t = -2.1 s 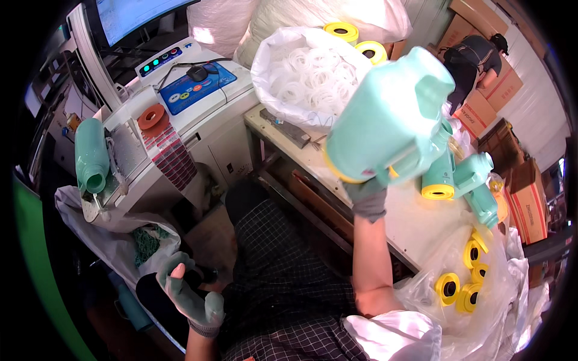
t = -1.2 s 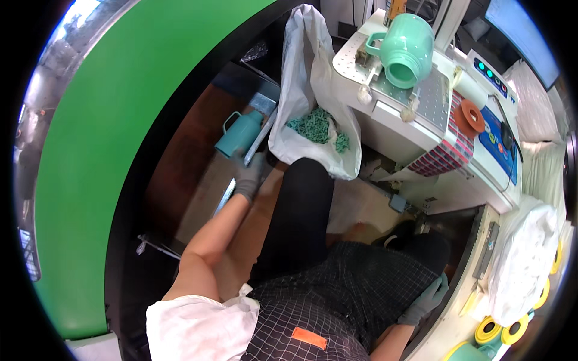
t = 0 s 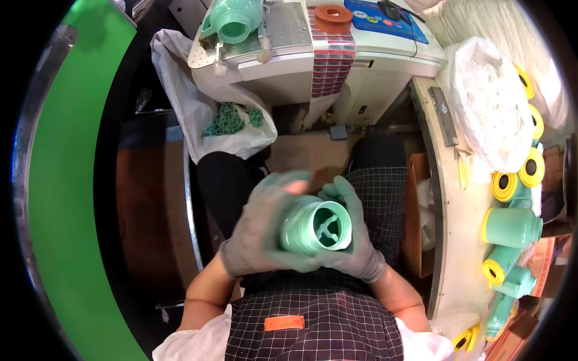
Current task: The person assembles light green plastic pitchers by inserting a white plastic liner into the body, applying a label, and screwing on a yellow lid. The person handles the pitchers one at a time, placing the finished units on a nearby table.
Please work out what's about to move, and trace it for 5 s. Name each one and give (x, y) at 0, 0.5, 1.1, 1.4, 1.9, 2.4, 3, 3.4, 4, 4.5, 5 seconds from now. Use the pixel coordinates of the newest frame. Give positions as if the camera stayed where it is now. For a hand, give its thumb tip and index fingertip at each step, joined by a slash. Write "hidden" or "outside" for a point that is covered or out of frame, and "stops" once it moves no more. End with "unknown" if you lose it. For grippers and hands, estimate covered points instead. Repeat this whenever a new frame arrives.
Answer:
light green pitcher: (312, 227) (287, 224) (270, 224) (255, 233) (267, 230) (307, 225) (313, 219) (314, 219) (302, 220) (295, 224) (292, 231)
white plastic liner ring: hidden hidden hidden hidden hidden hidden hidden hidden (324, 159) (310, 183) hidden
left hand: (307, 253)/(290, 177) (345, 257)/(360, 196) (336, 259)/(343, 207) (311, 265)/(299, 214) (310, 268)/(311, 223) (303, 236)/(318, 186) (317, 226)/(319, 180) (317, 228)/(324, 176) (321, 216)/(326, 171) (313, 212)/(312, 185) (292, 191)/(299, 175)
right hand: (318, 255)/(347, 180) (344, 254)/(340, 238) (341, 253)/(335, 244) (424, 192)/(429, 194) (276, 136)/(290, 90) (481, 140)/(485, 132) (496, 122)/(498, 123) (495, 117)/(498, 115) (318, 200)/(327, 178) (310, 237)/(318, 209) (296, 229)/(313, 216)

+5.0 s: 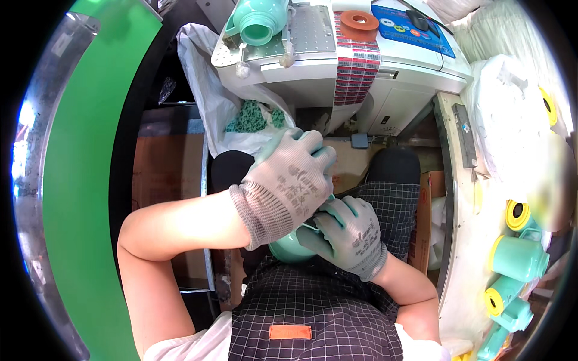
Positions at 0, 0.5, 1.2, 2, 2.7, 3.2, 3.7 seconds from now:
light green pitcher: (296, 239) (315, 234) (425, 176) (419, 185) (418, 188) (442, 155) (309, 19)
light green pitcher: (259, 18) (259, 18) (259, 18) (259, 18) (259, 18) (259, 7) (254, 184)
small red and white label: hidden hidden hidden (358, 58) (402, 157) (443, 117) (267, 7)
left hand: (302, 200)/(311, 185) (328, 206)/(336, 179) (354, 58)/(347, 42) (357, 70)/(355, 62) (397, 156)/(389, 153) (268, 41)/(270, 15) (257, 198)/(211, 144)
right hand: (302, 236)/(320, 226) (323, 257)/(348, 239) (418, 242)/(457, 221) (400, 246)/(445, 229) (394, 247)/(440, 232) (442, 226)/(475, 204) (332, 77)/(350, 29)

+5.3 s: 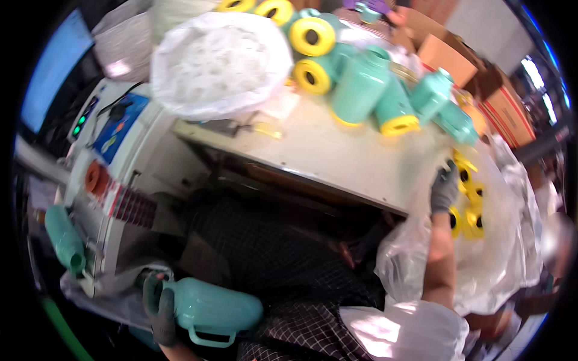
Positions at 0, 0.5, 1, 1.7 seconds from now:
light green pitcher: (212, 310) (197, 314) (186, 283) (215, 266)
yellow screw lid: hidden (434, 152) (259, 209) (208, 229)
left hand: (170, 292)/(161, 273) (183, 289)/(170, 271) (160, 313)/(164, 305) (185, 294)/(190, 285)
right hand: (440, 172)/(448, 163) (428, 151)/(438, 138) (266, 211)/(260, 194) (222, 247)/(211, 215)

